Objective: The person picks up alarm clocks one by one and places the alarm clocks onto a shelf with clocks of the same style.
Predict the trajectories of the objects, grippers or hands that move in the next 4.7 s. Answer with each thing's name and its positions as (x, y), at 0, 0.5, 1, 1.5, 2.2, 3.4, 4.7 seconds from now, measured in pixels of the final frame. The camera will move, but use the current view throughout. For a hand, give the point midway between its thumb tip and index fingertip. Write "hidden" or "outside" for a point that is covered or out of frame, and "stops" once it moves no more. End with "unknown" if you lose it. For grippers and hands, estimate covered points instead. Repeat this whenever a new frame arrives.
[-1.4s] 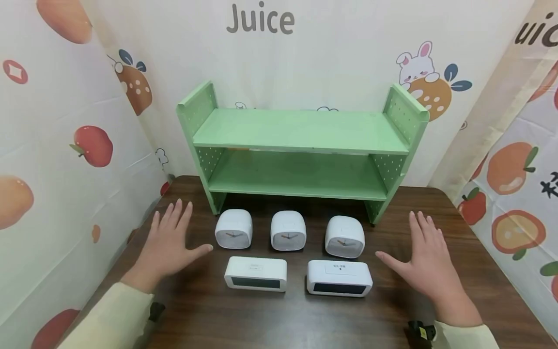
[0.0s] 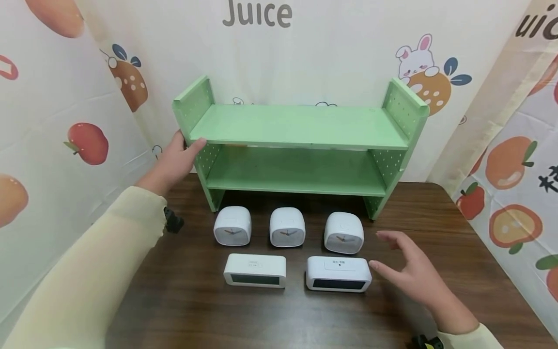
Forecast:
white rectangular digital alarm clock: (338, 274) (338, 274) (338, 274) (338, 274) (338, 274) (338, 273) (336, 245)
right hand: (376, 249) (363, 251) (354, 241) (354, 253) (346, 270) (346, 273) (347, 240)

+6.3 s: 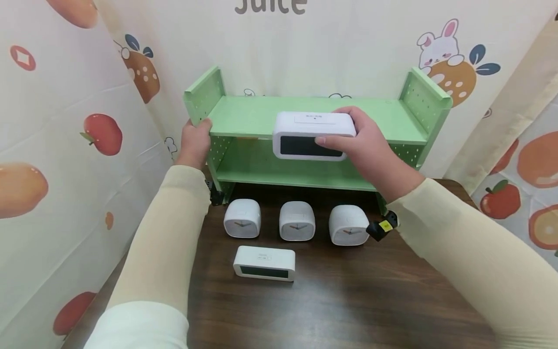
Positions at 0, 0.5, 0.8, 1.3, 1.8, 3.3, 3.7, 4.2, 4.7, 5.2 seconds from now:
white rectangular digital alarm clock: (314, 136) (301, 104) (296, 95) (278, 100) (274, 107) (270, 106) stops
right hand: (323, 125) (310, 93) (305, 84) (286, 89) (281, 96) (304, 87) (294, 118) (285, 153) (282, 187) (282, 213)

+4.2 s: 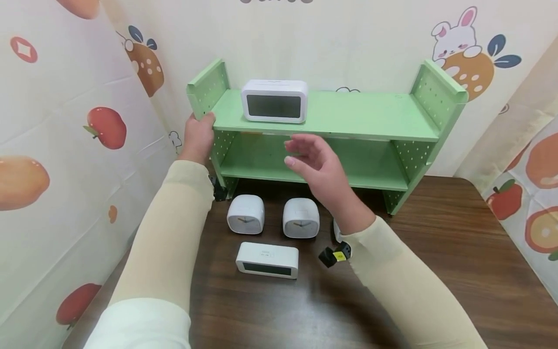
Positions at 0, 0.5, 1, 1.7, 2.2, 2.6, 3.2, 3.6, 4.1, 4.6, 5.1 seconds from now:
cream rectangular digital alarm clock: (268, 261) (268, 261) (268, 261) (268, 261) (268, 261) (269, 259) (269, 260) (271, 261) (269, 260) (273, 255) (285, 241)
right hand: (290, 149) (287, 184) (287, 210) (279, 237) (279, 249) (277, 255) (278, 259) (279, 260) (277, 259) (282, 253) (294, 238)

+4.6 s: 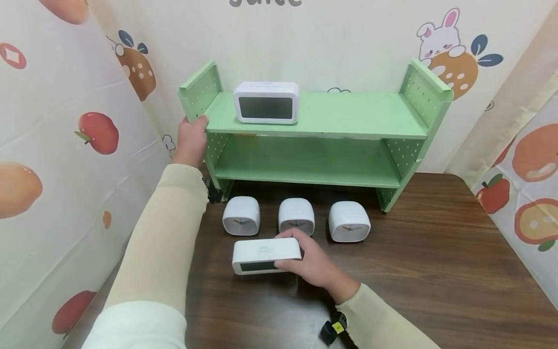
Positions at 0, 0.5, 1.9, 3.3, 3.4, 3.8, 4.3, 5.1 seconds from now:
cream rectangular digital alarm clock: (267, 256) (278, 242) (334, 172) (359, 135) (360, 131) (369, 127) (372, 107) (362, 95)
right hand: (276, 254) (287, 239) (351, 167) (376, 127) (376, 123) (384, 116) (387, 96) (373, 82)

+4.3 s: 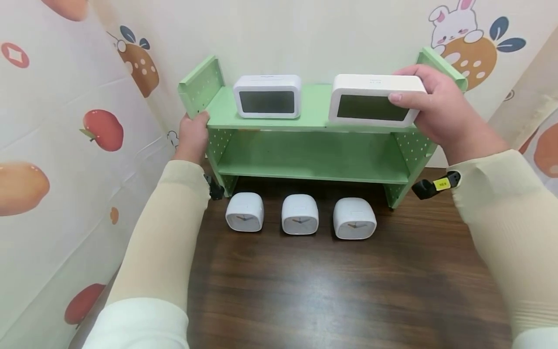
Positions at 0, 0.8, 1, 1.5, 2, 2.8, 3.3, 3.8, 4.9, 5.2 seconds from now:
cream rectangular digital alarm clock: (377, 101) (367, 88) (364, 90) (357, 96) stops
right hand: (394, 88) (379, 73) (376, 76) (367, 82) (377, 84) (392, 47) (387, 49) (402, 79) (378, 188) (379, 201)

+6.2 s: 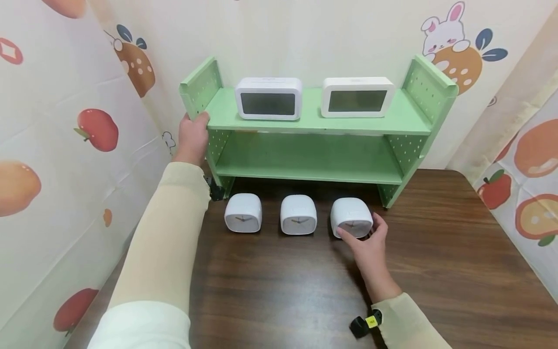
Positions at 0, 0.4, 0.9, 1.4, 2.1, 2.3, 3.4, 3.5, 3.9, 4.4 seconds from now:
white rounded analog alarm clock: (351, 218) (351, 217) (348, 215) (350, 215) (370, 196) (374, 187) (374, 157) (373, 157) (365, 157) (364, 155)
right hand: (359, 222) (356, 216) (349, 213) (353, 213) (373, 193) (377, 185) (378, 148) (377, 148) (368, 148) (367, 146)

